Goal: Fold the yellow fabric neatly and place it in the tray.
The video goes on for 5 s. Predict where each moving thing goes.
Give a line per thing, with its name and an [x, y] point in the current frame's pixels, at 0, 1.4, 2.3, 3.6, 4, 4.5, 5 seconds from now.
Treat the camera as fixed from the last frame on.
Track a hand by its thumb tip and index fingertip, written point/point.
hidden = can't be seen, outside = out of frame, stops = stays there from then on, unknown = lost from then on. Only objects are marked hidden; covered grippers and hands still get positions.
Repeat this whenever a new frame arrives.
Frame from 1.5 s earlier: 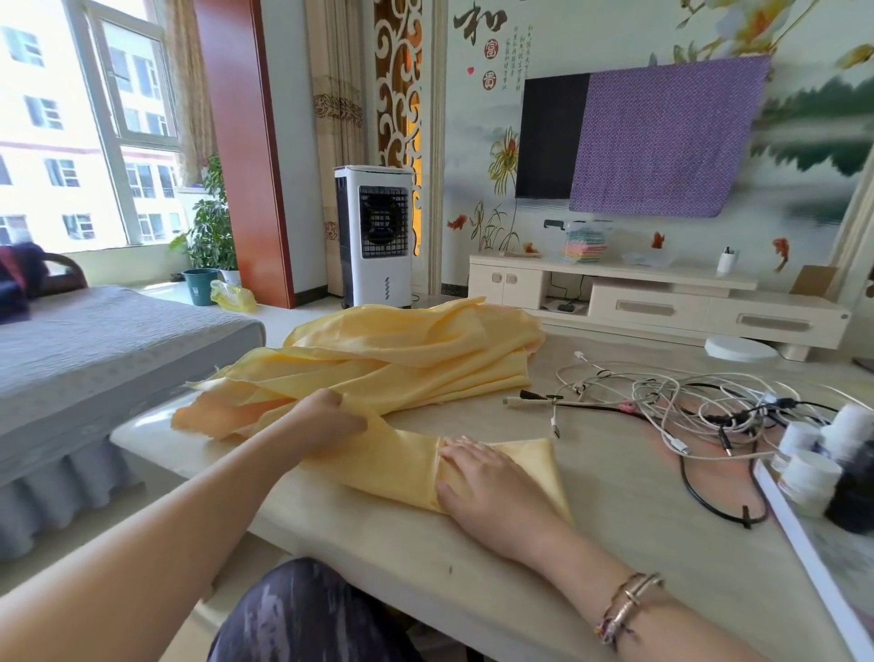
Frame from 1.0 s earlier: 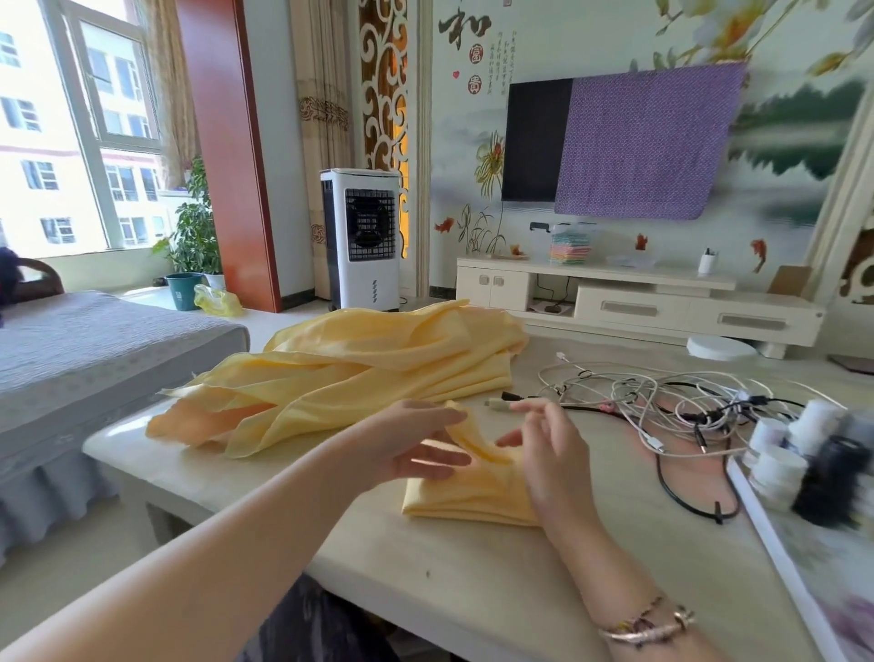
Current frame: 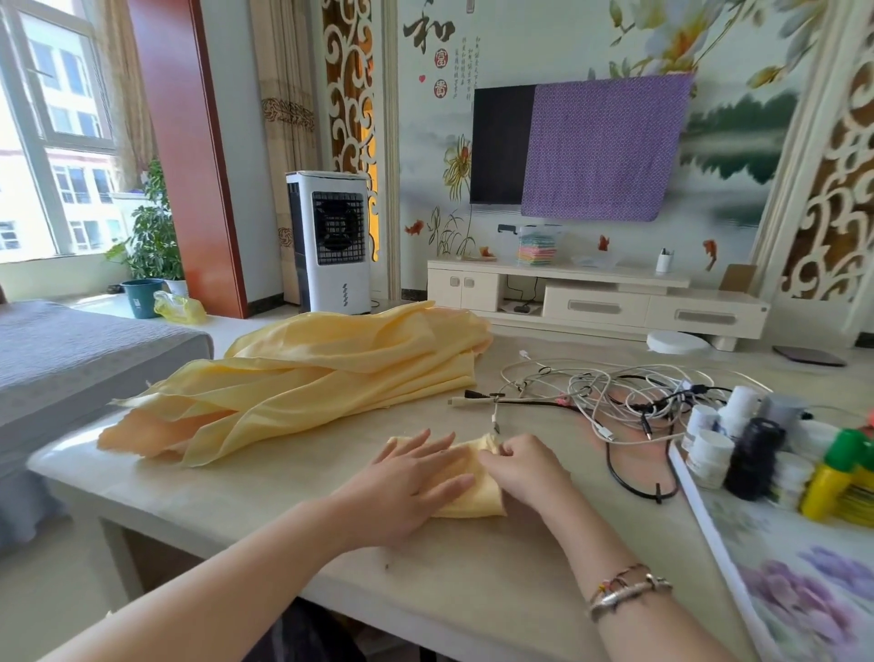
yellow fabric piece: [462, 483] outside outside hidden hidden hidden hidden
yellow fabric piece: [348, 338] [348, 338] [348, 338] [329, 352] [354, 360] [441, 376] [489, 472]
left hand: [471, 481]/[476, 439] outside [867, 517]/[865, 501] [293, 374]/[304, 356] [341, 352]/[343, 328] [394, 333]/[404, 334] [399, 396]/[393, 405]
right hand: [481, 448]/[493, 473] outside outside [358, 389]/[343, 375] [390, 352]/[378, 353] [519, 307]/[503, 307] [608, 424]/[605, 415]

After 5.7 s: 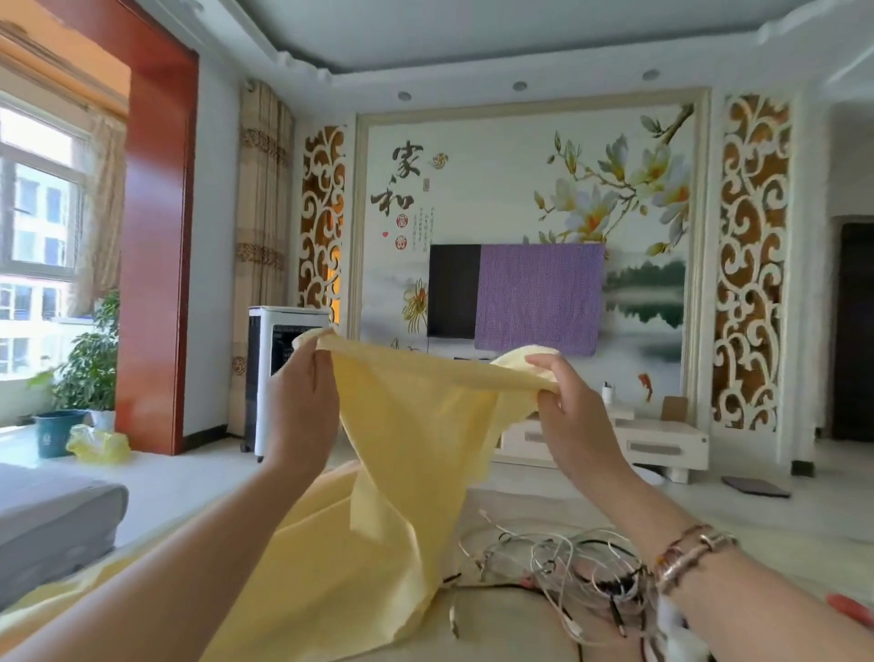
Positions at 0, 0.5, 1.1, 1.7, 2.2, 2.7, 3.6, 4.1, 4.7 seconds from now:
yellow fabric piece: [417, 444] [387, 552] outside outside outside outside outside outside outside
left hand: [317, 347]/[346, 341] [232, 590]/[243, 596] [277, 648]/[279, 655] [260, 592]/[255, 607] [292, 597]/[267, 569] [278, 581]/[257, 567] outside outside [323, 647]/[312, 654]
right hand: [544, 386]/[520, 359] [577, 575]/[558, 582] outside [528, 576]/[530, 584] [520, 561]/[520, 552] [422, 602]/[424, 589] outside outside [490, 639]/[484, 634]

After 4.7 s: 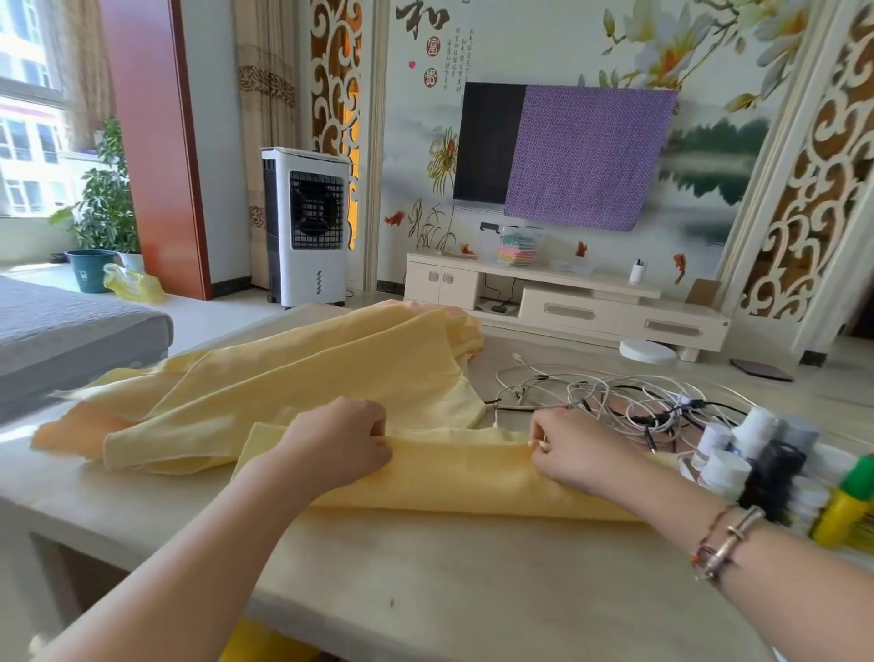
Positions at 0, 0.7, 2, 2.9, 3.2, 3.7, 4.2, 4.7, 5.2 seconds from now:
yellow fabric piece: [453, 474] [457, 453] [398, 445] [400, 453] [372, 456] [372, 442] [412, 441] [456, 459] [474, 455]
left hand: [384, 436]/[374, 441] [428, 412]/[434, 396] [524, 486]/[499, 424] [386, 421]/[379, 399] [321, 420]/[293, 402] [319, 386]/[316, 386] [386, 359]/[386, 350] [446, 391]/[431, 388] [461, 436]/[452, 407]
right hand: [538, 445]/[532, 442] [535, 428]/[529, 412] [498, 389]/[501, 391] [430, 438]/[424, 413] [417, 461]/[408, 422] [404, 472]/[405, 429] [403, 474]/[403, 431] [503, 378]/[482, 399] [502, 439]/[503, 418]

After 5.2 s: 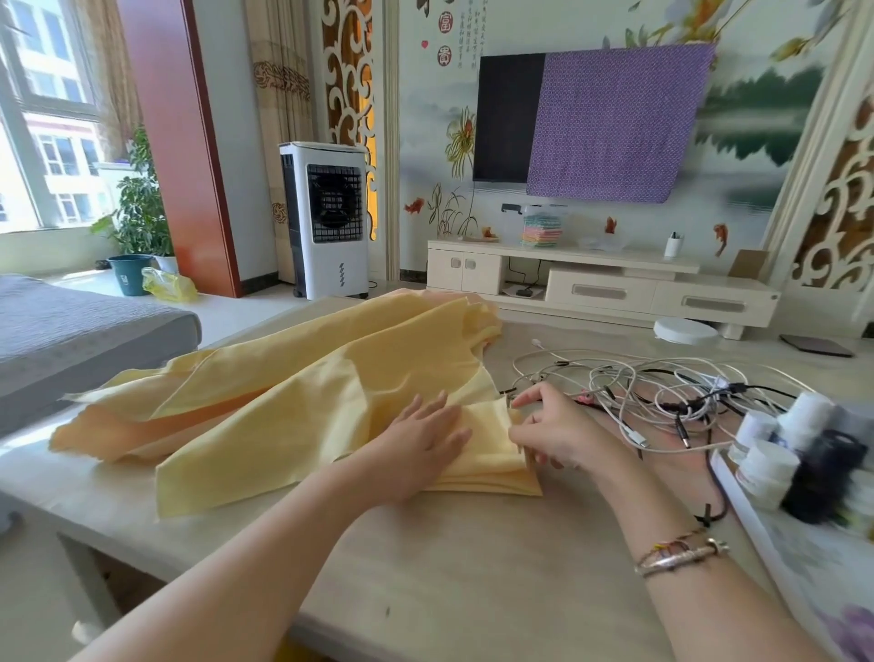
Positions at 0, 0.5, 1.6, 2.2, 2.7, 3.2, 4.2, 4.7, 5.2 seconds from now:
yellow fabric piece: [481, 450] [496, 457] outside outside outside outside hidden hidden hidden
yellow fabric piece: [321, 407] [321, 407] [321, 407] [321, 407] [321, 407] [321, 407] [413, 397] [492, 390] [498, 231]
yellow fabric piece: hidden hidden hidden hidden hidden hidden [235, 481] [519, 367] [519, 367]
left hand: [468, 430]/[460, 399] [496, 452]/[487, 412] outside outside outside [512, 408]/[533, 402] [460, 379]/[435, 369] [418, 360]/[421, 385] [363, 197]/[398, 174]
right hand: [514, 432]/[515, 409] [510, 425]/[544, 452] outside outside outside [621, 398]/[607, 358] [495, 356]/[504, 349] [627, 352]/[608, 348] [623, 155]/[598, 98]

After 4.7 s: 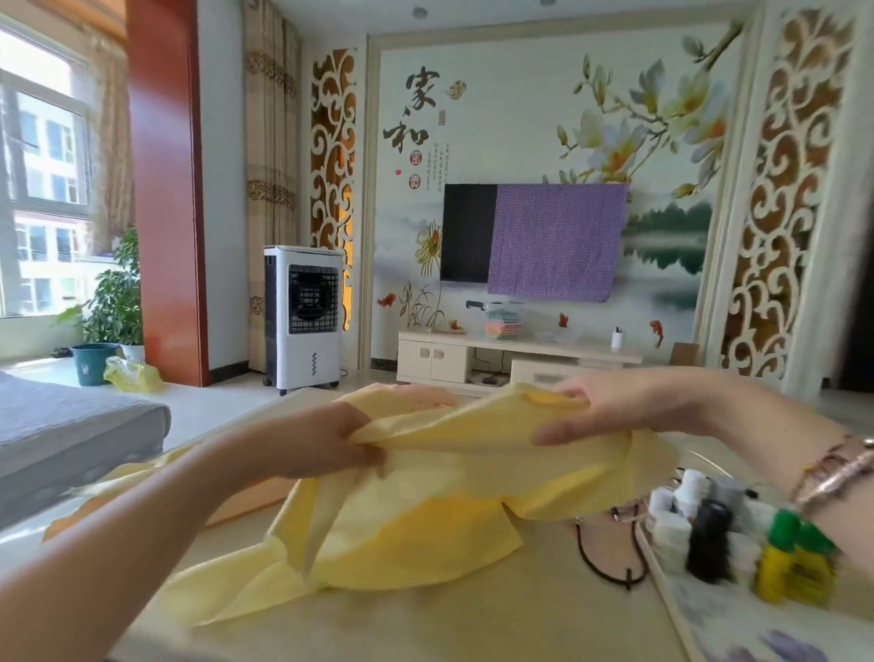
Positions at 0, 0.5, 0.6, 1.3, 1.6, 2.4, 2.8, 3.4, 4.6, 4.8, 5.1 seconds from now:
yellow fabric piece: [444, 471] [452, 349] [451, 285] [457, 511] [464, 543] [427, 534] [432, 537] [433, 526] [430, 549] [430, 580] [423, 558]
left hand: [393, 450]/[395, 470] [353, 324]/[379, 307] [341, 293]/[375, 257] [299, 499]/[322, 524] [304, 509]/[304, 532] [317, 481]/[315, 490] [323, 466]/[319, 460] [392, 493]/[395, 489] [340, 507]/[342, 527] [336, 541]/[324, 554] [341, 504]/[343, 509]
right hand: [528, 443]/[526, 439] [534, 302]/[515, 266] [550, 289]/[533, 236] [553, 577]/[545, 486] [571, 565]/[586, 582] [531, 483]/[535, 485] [535, 473]/[540, 480] [474, 531]/[483, 486] [528, 551]/[541, 554] [526, 551]/[525, 555] [530, 522]/[526, 528]

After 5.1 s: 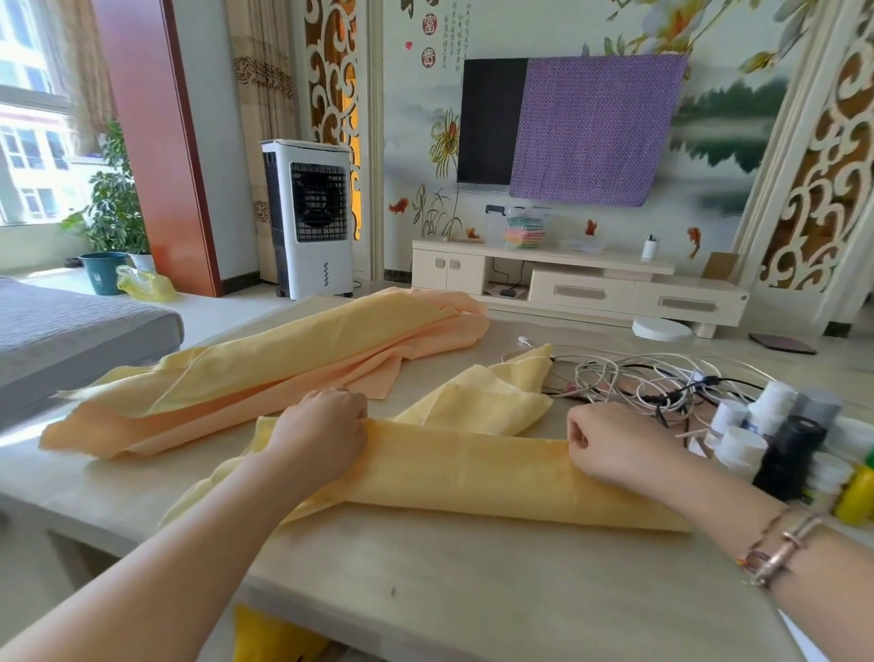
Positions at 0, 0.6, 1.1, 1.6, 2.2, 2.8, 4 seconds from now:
yellow fabric piece: [457, 474] [487, 476] [495, 472] [435, 470] [413, 459] [419, 471] [381, 464]
left hand: [360, 412]/[362, 418] [482, 467]/[493, 443] [541, 511]/[494, 441] [446, 427]/[452, 431] [516, 460]/[532, 452] [433, 386]/[430, 428] [299, 435]/[265, 428]
right hand: [574, 435]/[569, 441] [566, 447]/[564, 428] [587, 451]/[601, 453] [469, 412]/[470, 407] [544, 401]/[549, 400] [453, 383]/[453, 406] [405, 477]/[402, 432]

